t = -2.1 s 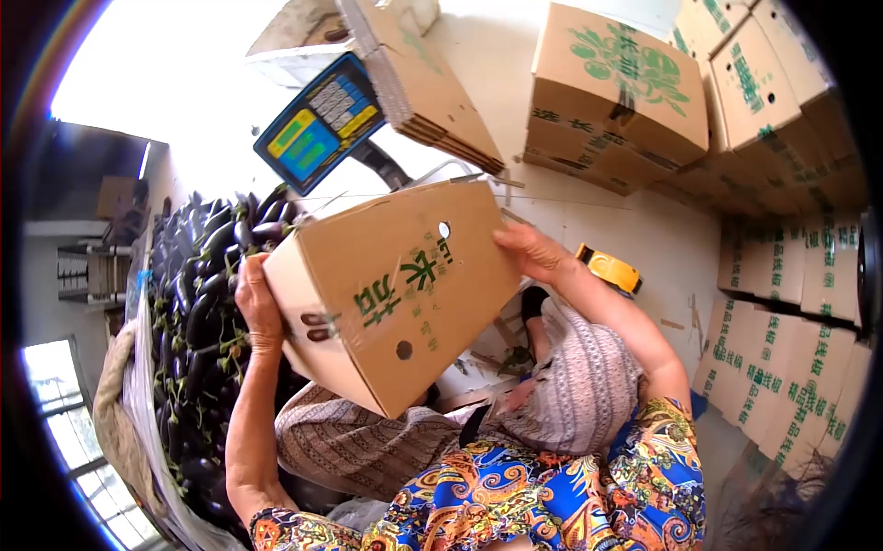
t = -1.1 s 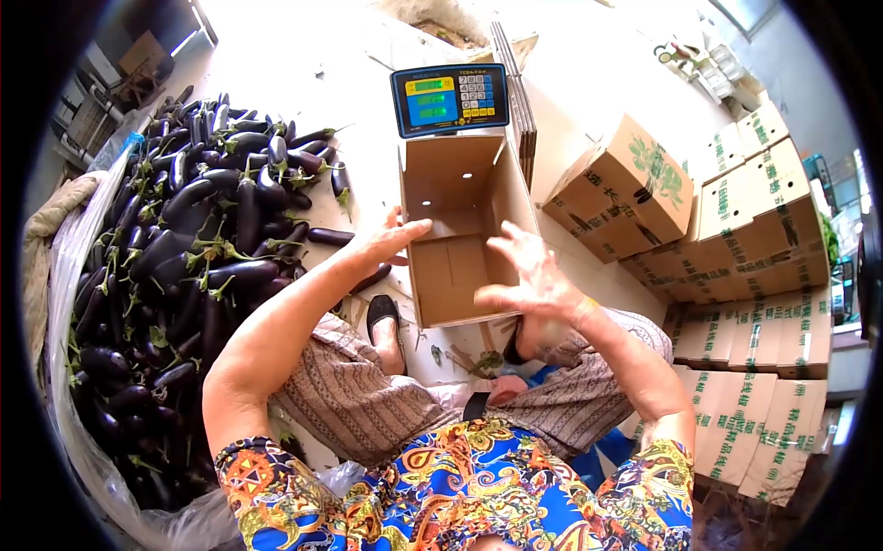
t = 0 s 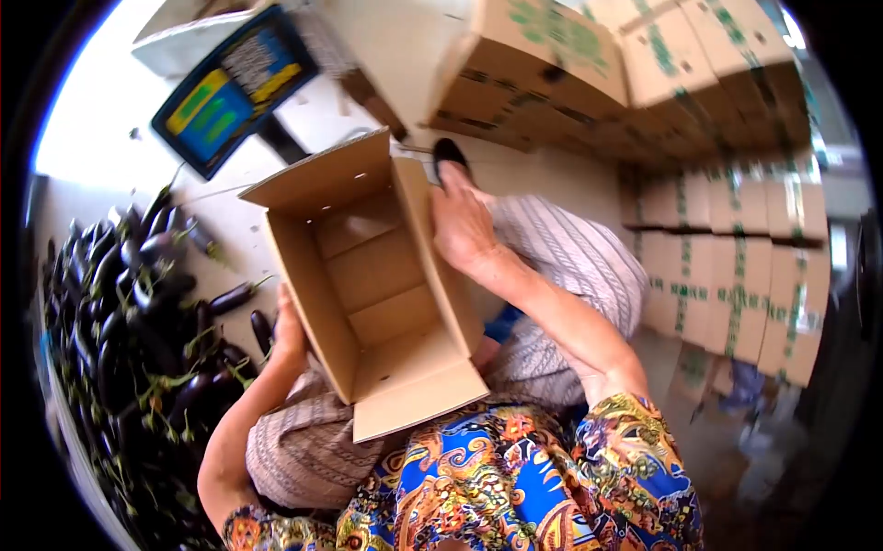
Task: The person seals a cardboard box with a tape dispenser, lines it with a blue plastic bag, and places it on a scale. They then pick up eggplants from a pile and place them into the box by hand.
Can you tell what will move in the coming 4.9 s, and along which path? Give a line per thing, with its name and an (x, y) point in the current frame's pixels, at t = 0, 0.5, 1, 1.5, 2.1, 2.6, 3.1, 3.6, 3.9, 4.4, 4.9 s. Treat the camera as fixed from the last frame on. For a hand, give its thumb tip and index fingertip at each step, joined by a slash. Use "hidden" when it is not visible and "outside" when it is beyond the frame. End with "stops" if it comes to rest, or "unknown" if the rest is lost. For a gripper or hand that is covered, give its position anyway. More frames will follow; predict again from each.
open cardboard box: (370, 282) (404, 315) stops
blue plastic bag: hidden (588, 340) (575, 333) (599, 319) (765, 357) (666, 413) (482, 454) (532, 439) (542, 358) (540, 375) (562, 363)
left hand: (285, 287)/(313, 287) (215, 279)/(220, 273) (309, 282)/(296, 266) (376, 271)/(361, 254) (683, 322)/(719, 283) outside/(532, 489) (482, 525)/(429, 384) (470, 241)/(453, 190) (495, 309)/(452, 235) (412, 293)/(415, 270) (335, 308)/(341, 285)
right hand: (430, 221)/(431, 201) (628, 297)/(626, 296) (543, 341)/(546, 332) (610, 308)/(612, 311) (706, 332)/(704, 306) (621, 190)/(612, 179) (377, 258)/(368, 240) (501, 332)/(461, 259) (521, 247)/(488, 227) (542, 243)/(532, 220) (638, 190)/(627, 178)

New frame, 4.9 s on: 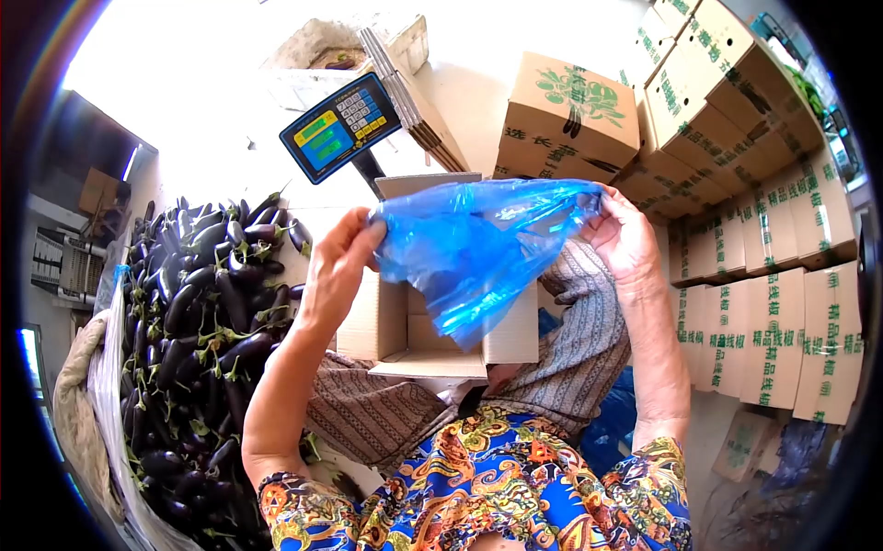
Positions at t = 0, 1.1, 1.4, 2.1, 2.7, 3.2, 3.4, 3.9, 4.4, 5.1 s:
blue plastic bag: (476, 248) (436, 239) (441, 251) (439, 234) (421, 270) (432, 283) (429, 283) (432, 286) (430, 289) (412, 288)
left hand: (371, 221)/(379, 216) (328, 174)/(323, 184) (344, 211)/(341, 212) (380, 289)/(381, 235) (340, 314)/(345, 311) (326, 347)/(326, 345) (321, 292)/(321, 287) (343, 318)/(352, 312) (346, 323)/(355, 319) (360, 338)/(369, 329)
right hand: (606, 192)/(592, 183) (514, 151)/(514, 158) (514, 180)/(519, 181) (472, 285)/(469, 280) (487, 389)/(485, 382) (475, 391)/(467, 388) (497, 403)/(492, 399) (546, 369)/(549, 362) (519, 351)/(515, 326) (436, 306)/(462, 283)

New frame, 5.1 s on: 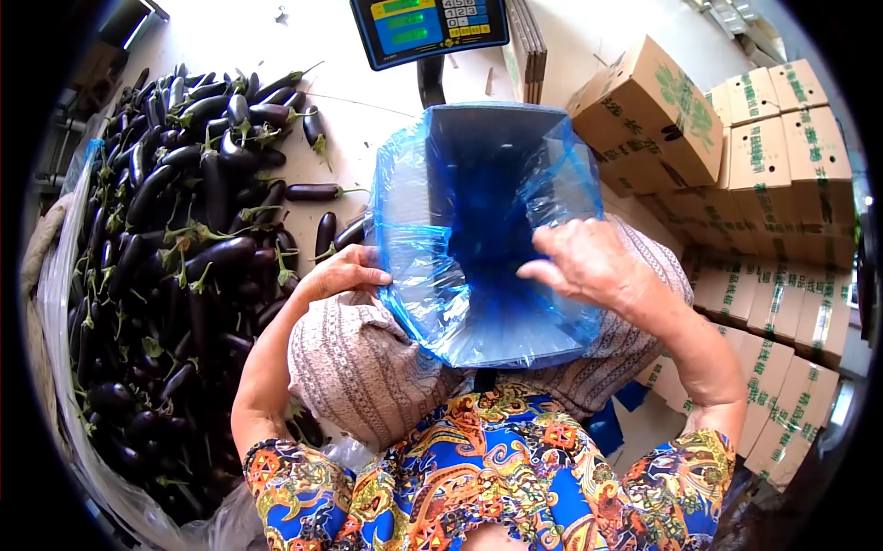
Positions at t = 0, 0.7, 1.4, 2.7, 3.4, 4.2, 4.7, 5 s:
blue plastic bag: (486, 237) (480, 238) (489, 232) (503, 203) (485, 201) (460, 211) stops
long dark eggplant: (221, 256) (221, 256) (221, 256) (221, 256) (221, 256) (216, 235) (242, 131) (457, 229)
left hand: (392, 278)/(401, 266) (339, 239)/(343, 231) (382, 174)/(376, 168) (322, 357)/(294, 356) (201, 308)/(170, 302) (231, 248)/(208, 218) (214, 136)/(247, 105) (214, 250)/(204, 243)
right hand: (524, 273)/(558, 254) (525, 206)/(522, 196) (512, 241)/(501, 229) (487, 275)/(480, 265) (480, 247)/(474, 240) (456, 245)/(451, 234) (264, 162)/(315, 133) (474, 249)/(484, 216)

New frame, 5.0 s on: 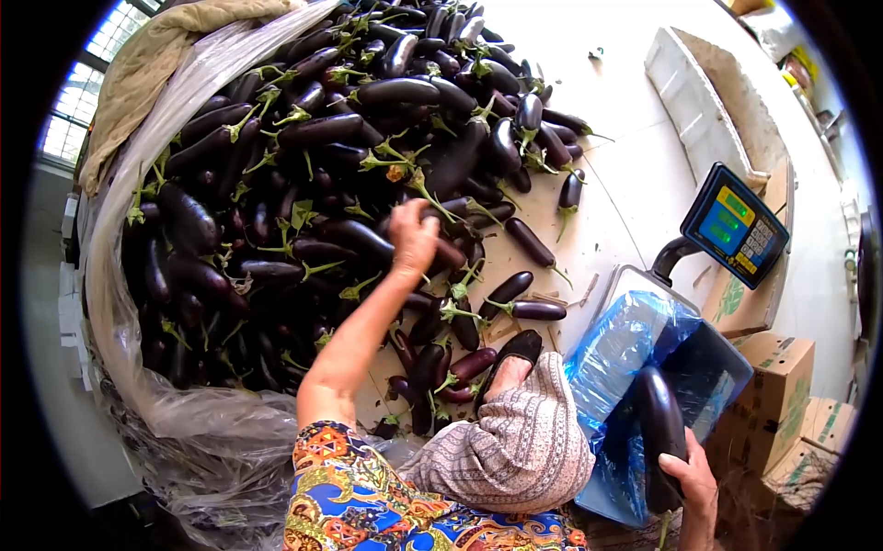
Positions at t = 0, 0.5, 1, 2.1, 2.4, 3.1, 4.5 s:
long dark eggplant: (662, 430) (629, 410) hidden hidden hidden hidden hidden
eggplant with a damaged end: (353, 160) (361, 157) (470, 237) (733, 82) (762, 110) hidden hidden
left hand: (432, 217)/(427, 201) (387, 193)/(373, 170) (446, 248)/(459, 230) (695, 79)/(675, 83) (606, 227)/(605, 222) (426, 227)/(430, 211) (450, 239)/(449, 232)
right hand: (667, 456)/(669, 423) (630, 384)/(646, 363) (619, 377)/(628, 357) (595, 385)/(628, 366) (596, 386)/(624, 368) (606, 394)/(626, 367) (601, 385)/(617, 367)

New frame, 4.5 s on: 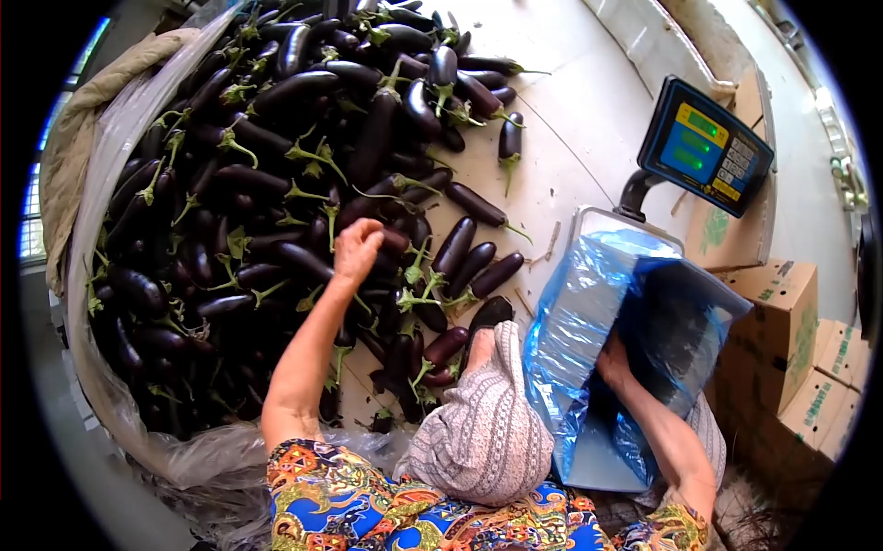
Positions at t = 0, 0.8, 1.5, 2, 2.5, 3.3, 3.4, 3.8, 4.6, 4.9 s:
blue plastic bag: (625, 358) (625, 358) (625, 358) (623, 366) (624, 369) (608, 359) (615, 361) (642, 372) (628, 357) (628, 357)
large dark eggplant: (375, 135) (408, 154) (668, 375) (624, 333) (622, 333) (630, 345) (630, 345) (630, 345) (630, 345) (623, 326)
left hand: (379, 229)/(378, 220) (411, 193)/(421, 182) (610, 301)/(633, 256) (613, 296)/(616, 244) (611, 292)/(617, 244) (617, 276)/(592, 202) (628, 270)/(609, 188) (642, 235)/(646, 231) (513, 227)/(515, 222) (439, 270)/(441, 263)
right hand: (583, 343)/(599, 320) (635, 351)/(638, 334) (649, 416)/(669, 396) (601, 355)/(644, 325) (601, 366)/(639, 322) (661, 337)/(667, 322) (681, 329)/(688, 314) (729, 321)/(728, 313) (729, 348)/(738, 332) (615, 355)/(618, 326)

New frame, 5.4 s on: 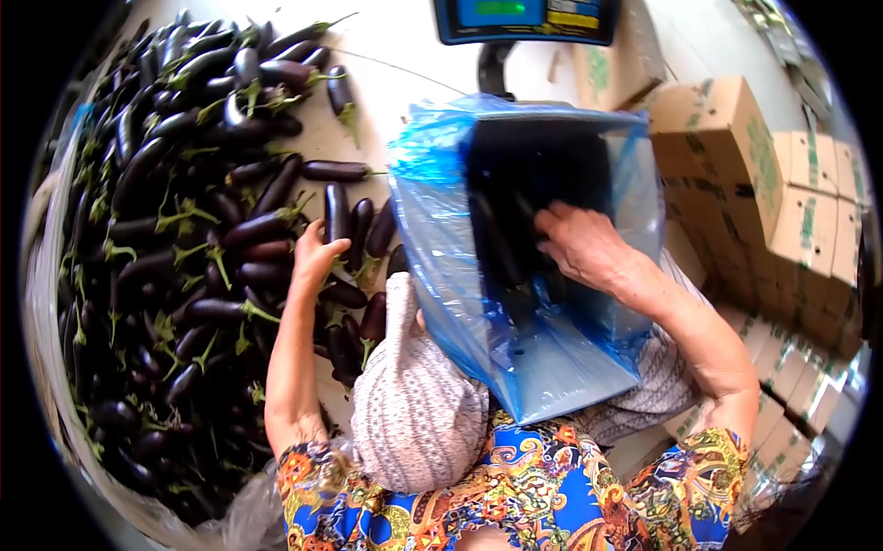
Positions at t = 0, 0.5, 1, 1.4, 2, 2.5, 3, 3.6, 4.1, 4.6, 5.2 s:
short purple eggplant: (335, 215) (567, 282) (490, 273) (488, 277) hidden hidden (508, 293) (508, 293) hidden hidden hidden
purple eggplant with a long stem: (259, 229) (259, 229) (259, 229) (259, 229) (259, 229) (246, 238) (233, 202) (550, 305) (494, 289) (514, 284) (543, 304)
left hand: (343, 247)/(322, 216) (468, 277)/(489, 199) (395, 253)/(397, 236) (384, 260)/(385, 246) (354, 279)/(352, 268) (272, 254)/(256, 226) (256, 206)/(243, 192) (386, 247)/(396, 220) (279, 326)/(279, 316) (309, 321)/(309, 309) (332, 325)/(333, 313)
right hand: (551, 247)/(546, 227) (564, 298)/(565, 229) (493, 302)/(508, 269) (497, 303)/(510, 277) (496, 296)/(510, 273) (513, 288)/(525, 269) (578, 243)/(580, 217) (529, 305)/(550, 257) (492, 305)/(506, 279) (498, 281)/(502, 250) (538, 288)/(522, 270)

